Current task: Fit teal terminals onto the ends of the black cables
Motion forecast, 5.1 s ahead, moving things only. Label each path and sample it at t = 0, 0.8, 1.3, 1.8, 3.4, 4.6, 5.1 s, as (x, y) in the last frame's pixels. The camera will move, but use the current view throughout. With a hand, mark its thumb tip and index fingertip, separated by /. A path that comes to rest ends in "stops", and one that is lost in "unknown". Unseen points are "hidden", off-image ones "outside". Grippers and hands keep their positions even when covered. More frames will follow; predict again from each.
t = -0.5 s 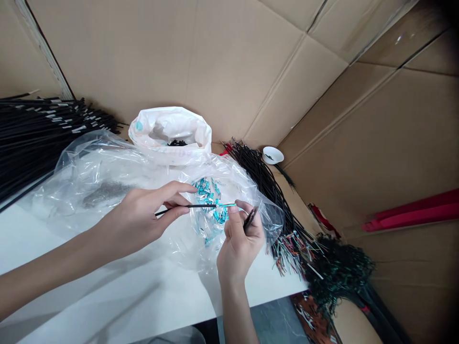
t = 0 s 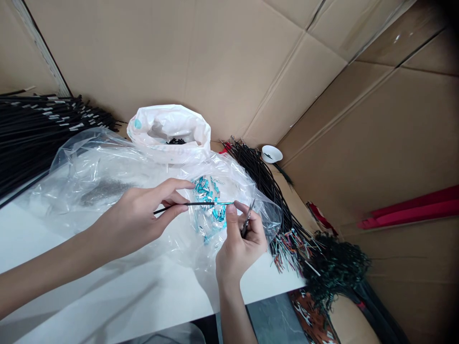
black cable: (165, 208) (188, 203) (193, 201) (184, 201) (178, 196) (176, 198) (178, 200)
small black snips: (247, 222) (241, 218) (233, 217) (233, 208) hidden hidden hidden
left hand: (185, 205)/(196, 187) (176, 206)/(191, 195) (166, 205)/(190, 195) (176, 202)/(188, 189) (169, 195)/(171, 191) (168, 201)/(171, 194) (170, 202)/(173, 196)
right hand: (232, 206)/(234, 207) (224, 207)/(227, 207) (218, 208)/(222, 213) (220, 203)/(222, 206) unknown

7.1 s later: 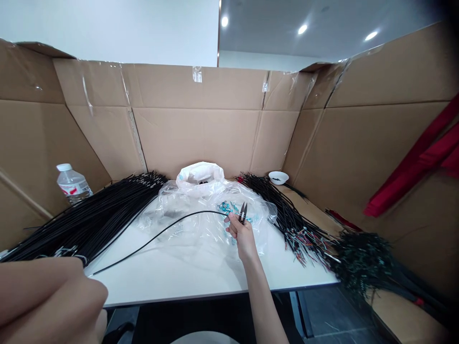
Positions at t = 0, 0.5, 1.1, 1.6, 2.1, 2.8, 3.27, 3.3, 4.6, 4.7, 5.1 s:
black cable: (162, 231) (159, 231) (202, 197) (222, 189) (220, 191) (219, 194) (139, 261) (140, 259) (156, 253) (157, 252) (160, 251)
small black snips: (243, 214) (240, 211) (236, 188) (247, 189) (248, 189) (247, 192) (244, 192) (243, 192) stops
right hand: (229, 213)/(226, 222) (227, 210)/(224, 220) (225, 187)/(222, 197) (234, 188)/(231, 191) (233, 190)/(230, 191) (232, 193)/(228, 195) stops

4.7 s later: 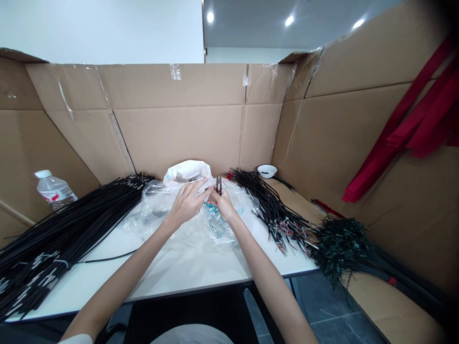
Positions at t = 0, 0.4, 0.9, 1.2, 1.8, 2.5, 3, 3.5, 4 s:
black cable: (132, 252) (136, 250) (133, 253) (133, 254) (130, 256) (140, 249) (138, 252) (128, 262) (89, 298)
left hand: (202, 196)/(213, 190) (203, 202)/(211, 204) (200, 198)/(202, 199) (201, 197)/(196, 199) (200, 198)/(200, 198) (200, 194)/(201, 194) (200, 194)/(201, 194) (201, 196)/(203, 196) (201, 195)/(204, 199)
right hand: (208, 188)/(209, 192) (208, 188)/(208, 193) (207, 189)/(209, 195) (206, 190)/(210, 196) (203, 196)/(209, 201) (208, 188)/(209, 190) (210, 187)/(207, 190) (208, 190)/(210, 192) (207, 191)/(211, 194)

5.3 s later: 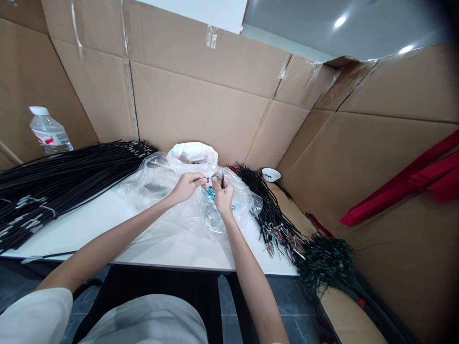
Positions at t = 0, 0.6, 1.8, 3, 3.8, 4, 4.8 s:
black cable: (72, 252) (73, 250) (200, 181) (200, 182) (201, 183) (200, 181) (211, 185)
small black snips: (223, 182) (223, 181) (218, 189) (219, 190) (219, 190) (222, 189) (229, 186)
right hand: (213, 177)/(216, 185) (213, 178)/(215, 184) (220, 188)/(219, 199) (220, 189)/(220, 200) (220, 189)/(223, 202) (224, 188)/(224, 201) (219, 183)/(220, 187)

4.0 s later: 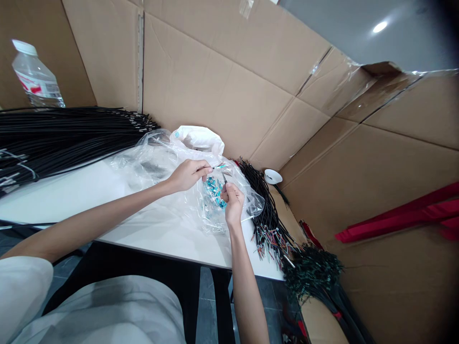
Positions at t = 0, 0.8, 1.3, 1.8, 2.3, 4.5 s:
black cable: (204, 169) (215, 176) (214, 177) (122, 189) (121, 178) (125, 23)
small black snips: (226, 183) (234, 181) (236, 180) (238, 176) (237, 176) (185, 147)
left hand: (212, 170)/(206, 180) (216, 178)/(212, 185) (213, 178)/(212, 183) (210, 177)/(206, 184) (214, 178)/(209, 185) outside
right hand: (228, 182)/(226, 195) (224, 174)/(224, 180) (225, 175)/(226, 181) (224, 179)/(227, 179) (225, 177)/(226, 179) (166, 145)/(166, 156)

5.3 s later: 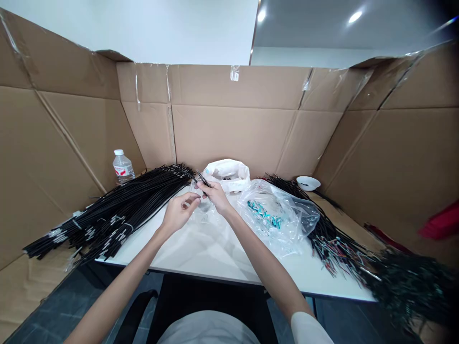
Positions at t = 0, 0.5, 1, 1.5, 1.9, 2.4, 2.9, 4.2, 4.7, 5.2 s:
black cable: (192, 171) (195, 170) (201, 172) (200, 174) (200, 173) (199, 174) (199, 175) (198, 179) (202, 181) (203, 181)
small black snips: (205, 182) (209, 176) (221, 187) (220, 189) stops
left hand: (199, 200)/(200, 199) (214, 189)/(208, 187) (215, 187)/(208, 186) (214, 191)/(208, 189) (212, 192)/(207, 190) (210, 190)/(205, 196) (208, 192)/(206, 198) (210, 197)/(206, 203) (206, 204)/(202, 204) (209, 199)/(205, 203)
right hand: (197, 182)/(196, 188) (201, 171)/(201, 182) (210, 185)/(212, 192) (209, 189)/(210, 193) (209, 191)/(211, 195) (207, 194)/(208, 197) (209, 196)/(209, 198) stops

